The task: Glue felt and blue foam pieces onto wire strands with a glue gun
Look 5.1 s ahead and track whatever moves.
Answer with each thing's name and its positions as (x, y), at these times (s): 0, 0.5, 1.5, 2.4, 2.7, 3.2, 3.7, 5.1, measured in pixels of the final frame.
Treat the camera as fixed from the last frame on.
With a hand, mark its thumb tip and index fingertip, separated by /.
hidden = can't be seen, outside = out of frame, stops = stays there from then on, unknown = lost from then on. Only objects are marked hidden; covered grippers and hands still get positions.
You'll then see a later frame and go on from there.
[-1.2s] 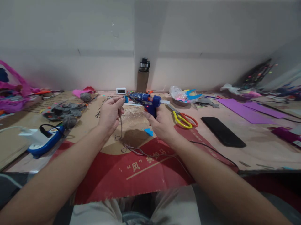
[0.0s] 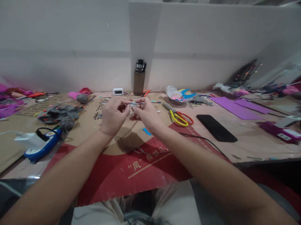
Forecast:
small blue foam piece on a grey strand: (132, 104) (134, 105) (135, 107) (136, 108) (136, 108) (136, 110) (136, 113) (133, 111)
left hand: (128, 106)/(131, 105) (134, 104)/(133, 104) (136, 105)/(136, 105) (136, 106)/(136, 106) (137, 106)/(137, 106) (138, 106)/(137, 108) (136, 106)/(137, 112) (134, 108)/(134, 110)
right hand: (131, 106)/(136, 103) (136, 105)/(137, 107) (138, 105)/(140, 110) (138, 106)/(141, 111) (139, 106)/(141, 110) (140, 107)/(141, 111) (139, 109)/(141, 112) (137, 111)/(137, 112)

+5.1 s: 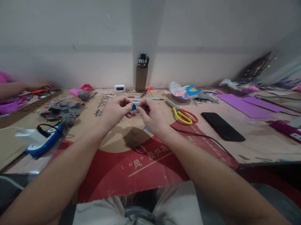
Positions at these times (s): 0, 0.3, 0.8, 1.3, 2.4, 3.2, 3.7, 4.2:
small blue foam piece on a grey strand: (134, 108) (129, 100) (118, 91) (121, 95) (122, 98) stops
left hand: (135, 105)/(135, 107) (130, 97)/(129, 99) (117, 89)/(115, 90) (119, 92)/(118, 94) (121, 97)/(117, 100) stops

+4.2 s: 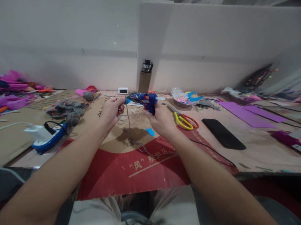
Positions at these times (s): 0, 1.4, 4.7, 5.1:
blue hot glue gun: (147, 99) (147, 99) (168, 90) (160, 95)
right hand: (146, 111)/(145, 104) (146, 111)/(145, 105) (162, 93)/(164, 94) (156, 100)/(154, 104)

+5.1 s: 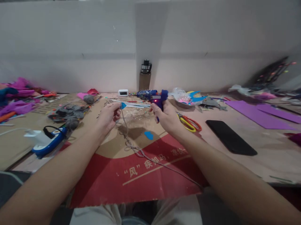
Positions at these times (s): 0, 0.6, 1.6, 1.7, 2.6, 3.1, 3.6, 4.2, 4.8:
blue hot glue gun: (156, 97) (146, 106) (146, 106) (146, 106) hidden hidden hidden hidden hidden
small blue foam piece on a grey strand: (123, 106) (128, 109) (126, 108) (126, 108) (134, 113) (138, 113) (138, 114) stops
left hand: (122, 105)/(119, 107) (127, 108)/(123, 110) (126, 107)/(123, 109) (125, 107)/(123, 109) (133, 114)/(133, 113) (140, 113)/(137, 111) (139, 111)/(137, 111) stops
right hand: (152, 103)/(151, 107) (143, 113)/(144, 107) (144, 113)/(144, 108) (144, 113)/(145, 108) (136, 115)/(142, 111) (141, 112)/(142, 114) (142, 110)/(143, 116) (142, 112)/(144, 116) (142, 112)/(143, 113)

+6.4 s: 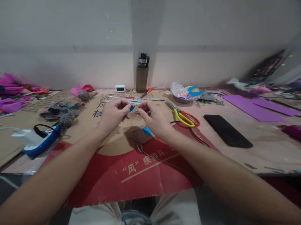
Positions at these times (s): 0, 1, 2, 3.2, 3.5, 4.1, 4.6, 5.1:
blue hot glue gun: hidden (150, 113) (145, 97) (143, 100) (143, 100) (144, 99) (142, 100) (145, 99)
small blue foam piece on a grey strand: (132, 108) (118, 95) (121, 98) stops
left hand: (132, 105)/(132, 107) (116, 93)/(115, 94) (119, 95)/(119, 97) stops
right hand: (139, 110)/(138, 109) (151, 117)/(155, 118) (144, 111)/(144, 104) (143, 111)/(142, 107) (141, 111)/(141, 103) (142, 111)/(141, 101) (142, 112)/(142, 103) (143, 111)/(142, 101)

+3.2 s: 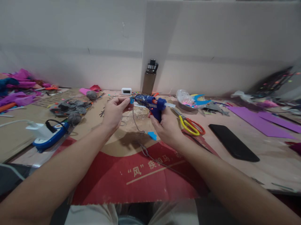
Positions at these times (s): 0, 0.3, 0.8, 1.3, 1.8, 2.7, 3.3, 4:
blue hot glue gun: (153, 104) (154, 104) (154, 103) (153, 104) (155, 103) (160, 102) (157, 118) hidden
small blue foam piece on a grey strand: (132, 101) (132, 101) (132, 100) (132, 101) (132, 100) (131, 100) (138, 105) (141, 108)
left hand: (131, 99)/(131, 100) (131, 99)/(131, 100) (131, 99)/(131, 100) (131, 99)/(131, 100) (131, 98)/(131, 100) (130, 98)/(129, 100) (135, 104)/(136, 105) (142, 105)/(140, 107)
right hand: (152, 115)/(151, 111) (150, 115)/(151, 107) (151, 114)/(151, 104) (150, 115)/(151, 107) (152, 114)/(151, 104) (155, 111)/(155, 109) (157, 107)/(160, 108) (147, 106)/(147, 109)

